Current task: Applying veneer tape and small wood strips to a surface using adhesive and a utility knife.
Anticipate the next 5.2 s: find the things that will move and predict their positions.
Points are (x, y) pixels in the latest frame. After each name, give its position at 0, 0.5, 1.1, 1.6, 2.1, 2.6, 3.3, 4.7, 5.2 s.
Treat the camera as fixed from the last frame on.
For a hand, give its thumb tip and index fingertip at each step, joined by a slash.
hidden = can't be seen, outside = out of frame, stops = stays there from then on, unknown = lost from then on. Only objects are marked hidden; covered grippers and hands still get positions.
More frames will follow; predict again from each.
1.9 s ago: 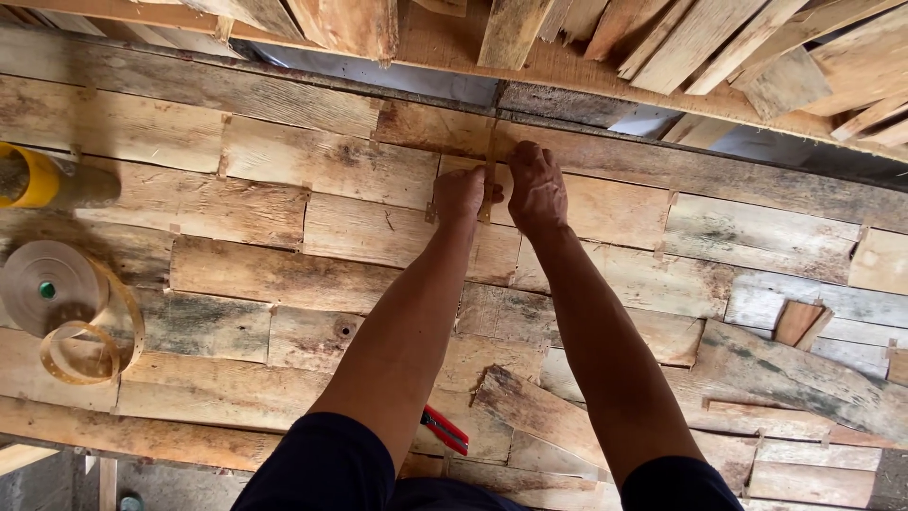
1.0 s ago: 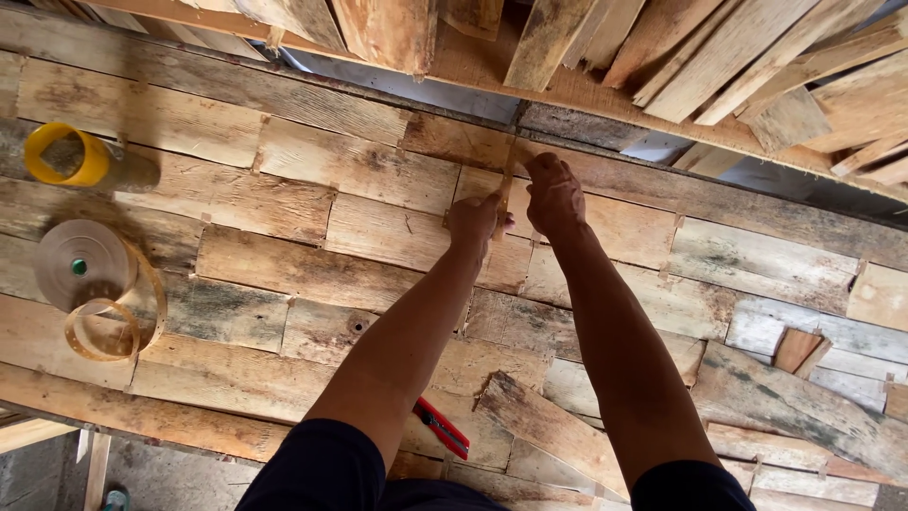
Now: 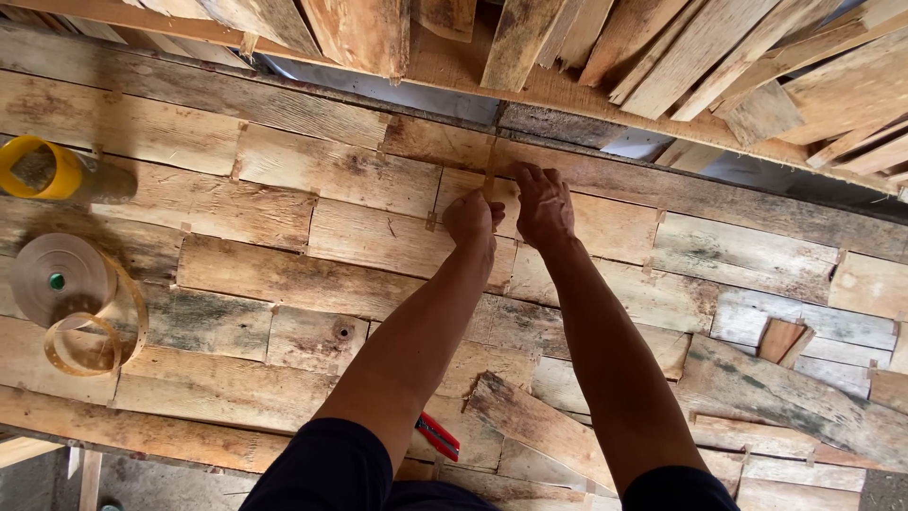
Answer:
yellow cup with sponge: (37, 169) (37, 169) (37, 169) (37, 169) (37, 169) (37, 169) (30, 224) (541, 141) (537, 141)
short strip of brown veneer tape: (490, 177) (486, 170) (485, 165) (477, 147) (464, 166) (476, 195) (470, 182) (470, 163) (465, 180)
left hand: (481, 186)/(488, 192) (490, 180)/(489, 193) (497, 166)/(485, 206) (486, 157)/(479, 191) (425, 135)/(426, 173) (316, 153)/(330, 185) (386, 178)/(395, 209) (477, 170)/(469, 195) (464, 188)/(467, 199)
right hand: (525, 195)/(508, 169) (535, 204)/(517, 154) (510, 205)/(527, 160) (532, 204)/(534, 165) (246, 216)/(212, 174) (32, 274)/outside outside (502, 167)/(550, 97) (508, 178)/(560, 88)

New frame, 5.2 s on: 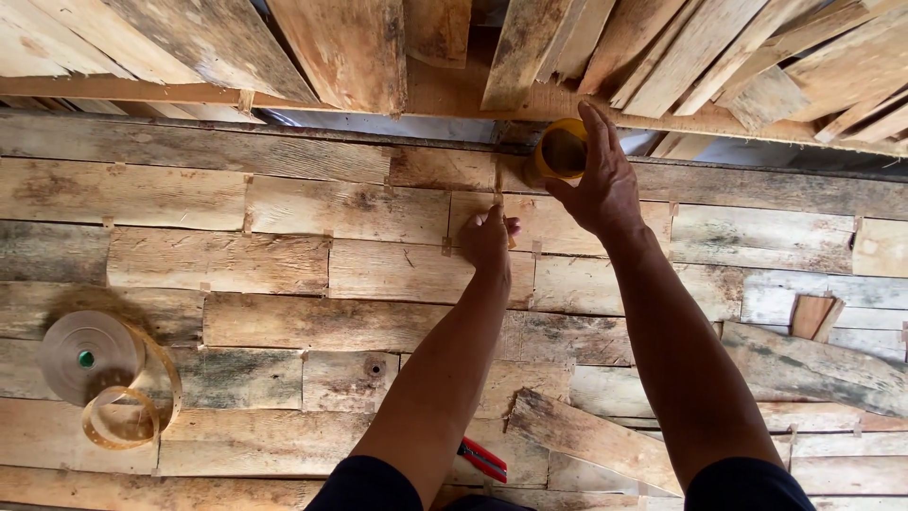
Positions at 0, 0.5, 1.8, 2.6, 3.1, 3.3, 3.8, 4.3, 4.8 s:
red utility knife: (481, 458) (481, 458) (474, 463) (609, 283) (557, 206) (551, 203) (545, 203) (543, 203) (538, 204)
right hand: (546, 184)/(587, 103) (565, 335)/(598, 284) (495, 469)/(489, 451) (624, 287)/(602, 289) (567, 223)/(566, 199) (563, 221)/(558, 195) stops

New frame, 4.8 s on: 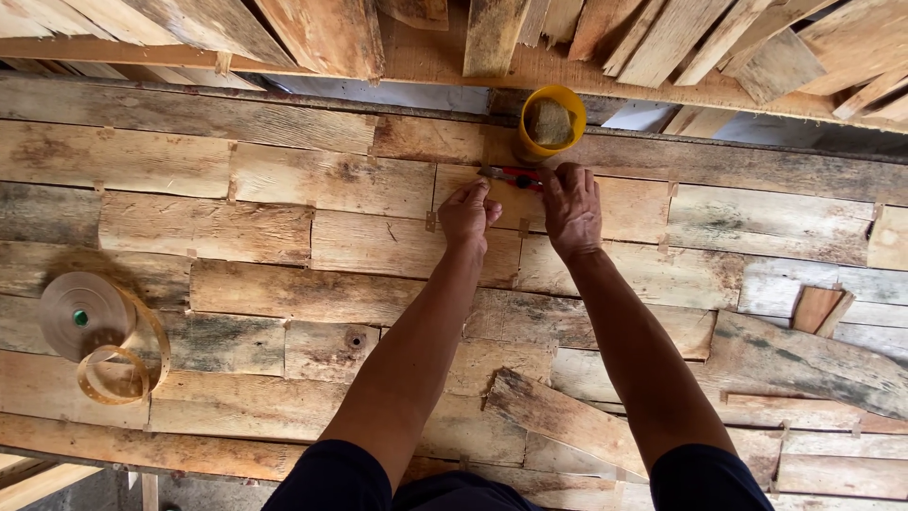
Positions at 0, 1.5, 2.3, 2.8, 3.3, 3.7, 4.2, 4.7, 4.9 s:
red utility knife: (521, 176) (458, 333) stops
left hand: (485, 183)/(487, 181) (365, 258)/(325, 234) (367, 257)/(331, 232) stops
right hand: (548, 189)/(544, 166) (469, 330)/(467, 303) (486, 196)/(488, 157) (489, 200)/(470, 154) (486, 196)/(480, 152) (487, 196)/(489, 156) (456, 184)/(481, 140) (453, 182)/(482, 136) (447, 176)/(477, 133)

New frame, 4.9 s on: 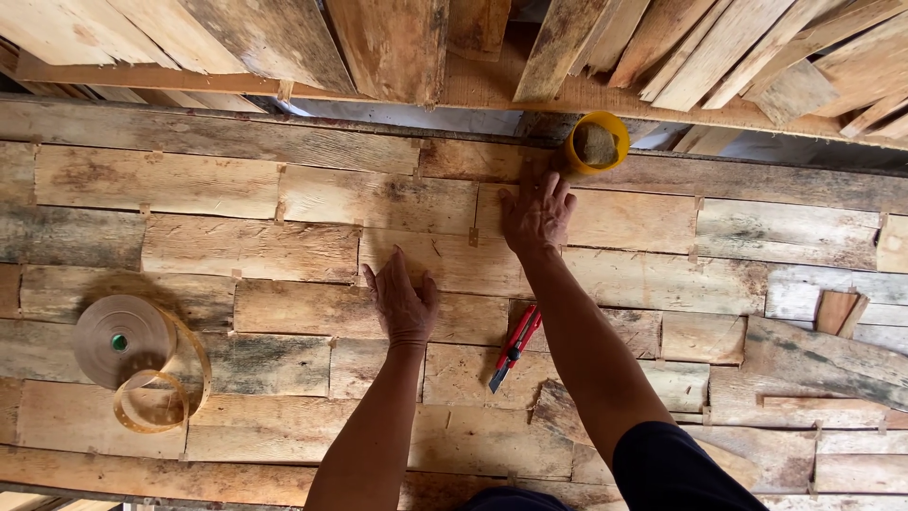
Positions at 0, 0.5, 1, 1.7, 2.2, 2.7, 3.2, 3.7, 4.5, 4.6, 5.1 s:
yellow cup with sponge: (596, 145) (596, 145) (596, 145) (596, 145) (596, 145) (596, 145) (596, 145) (596, 145) (598, 145) (600, 146) (558, 145)
right hand: (501, 194)/(531, 154) (505, 209)/(534, 171) (506, 220)/(525, 177) (508, 219)/(526, 179) (486, 207)/(520, 164) (481, 200)/(520, 159) (483, 225)/(523, 183) (513, 248)/(531, 221) (560, 171)/(595, 147) (559, 172)/(593, 149) (526, 176)/(558, 144)

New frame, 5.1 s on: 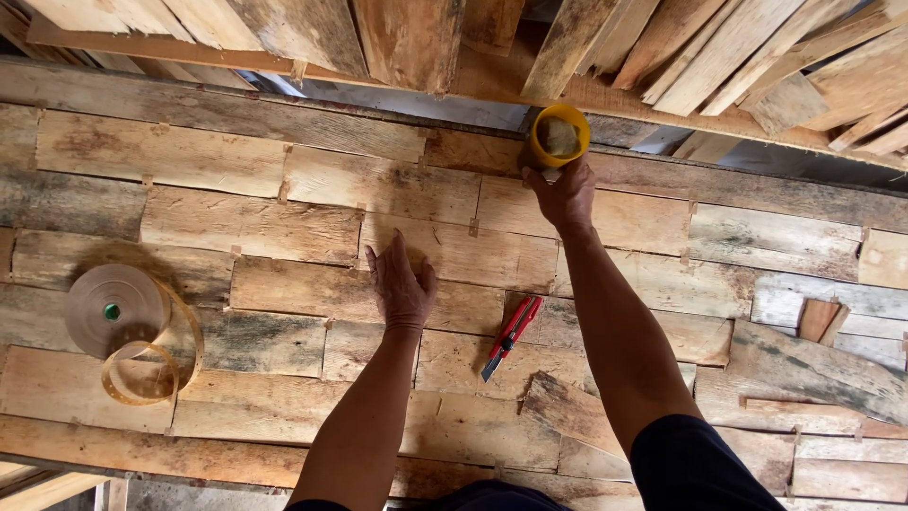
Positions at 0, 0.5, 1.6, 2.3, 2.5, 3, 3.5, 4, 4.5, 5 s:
short strip of brown veneer tape: hidden hidden hidden hidden (519, 418) (542, 457) (528, 466) (513, 446) (509, 440) (577, 379)
left hand: (426, 258)/(395, 228) (427, 256)/(394, 226) (418, 253)/(396, 225) (474, 333)/(463, 317) (519, 416)/(508, 393) (547, 470)/(542, 443) (531, 478)/(519, 445) (506, 447)/(459, 398) (503, 440)/(499, 420) (561, 374)/(553, 353)
right hand: (525, 169)/(557, 138) (529, 168)/(562, 139) (529, 364)/(539, 338) (580, 430)/(584, 406) (573, 430)/(563, 415) (564, 454)/(547, 445) (547, 463)/(543, 454) (522, 465)/(527, 462) (525, 454)/(529, 448) (603, 394)/(609, 387)

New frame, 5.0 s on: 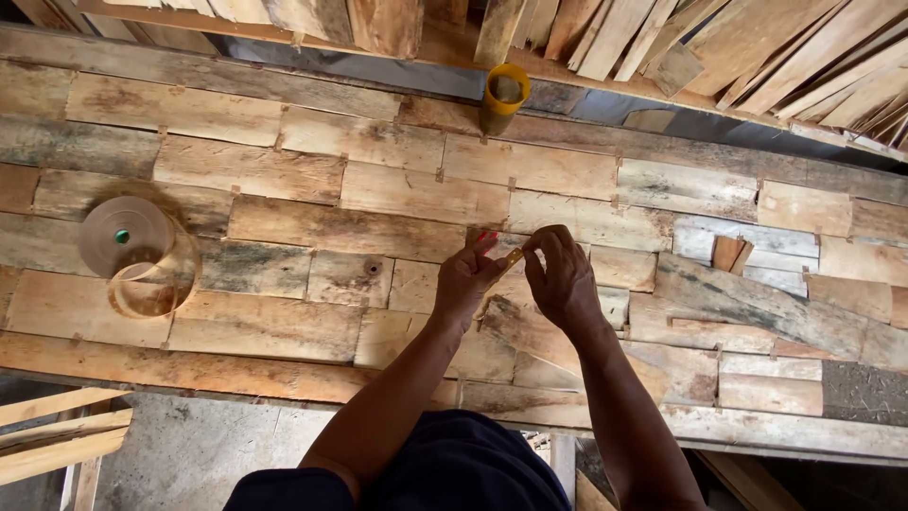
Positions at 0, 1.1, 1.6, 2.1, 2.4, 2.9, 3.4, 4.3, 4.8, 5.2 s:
short strip of brown veneer tape: (512, 257) (558, 155) (548, 138) (550, 138) (551, 140) (546, 140) (542, 140) (544, 141) (551, 150) (552, 162)
left hand: (504, 262)/(499, 250) (556, 164)/(555, 168) (551, 141)/(549, 157) (552, 132)/(552, 157) (549, 137)/(544, 155) (544, 143)/(539, 160) (545, 143)/(538, 160) (551, 132)/(544, 166) (555, 131)/(545, 161) (554, 142)/(540, 164)
right hand: (526, 254)/(531, 247) (565, 140)/(568, 139) (551, 126)/(550, 129) (550, 127)/(548, 130) (551, 127)/(551, 131) (551, 123)/(553, 128) (543, 135)/(564, 135) (542, 140)/(556, 137) (564, 123)/(563, 119) (584, 222)/(579, 232)

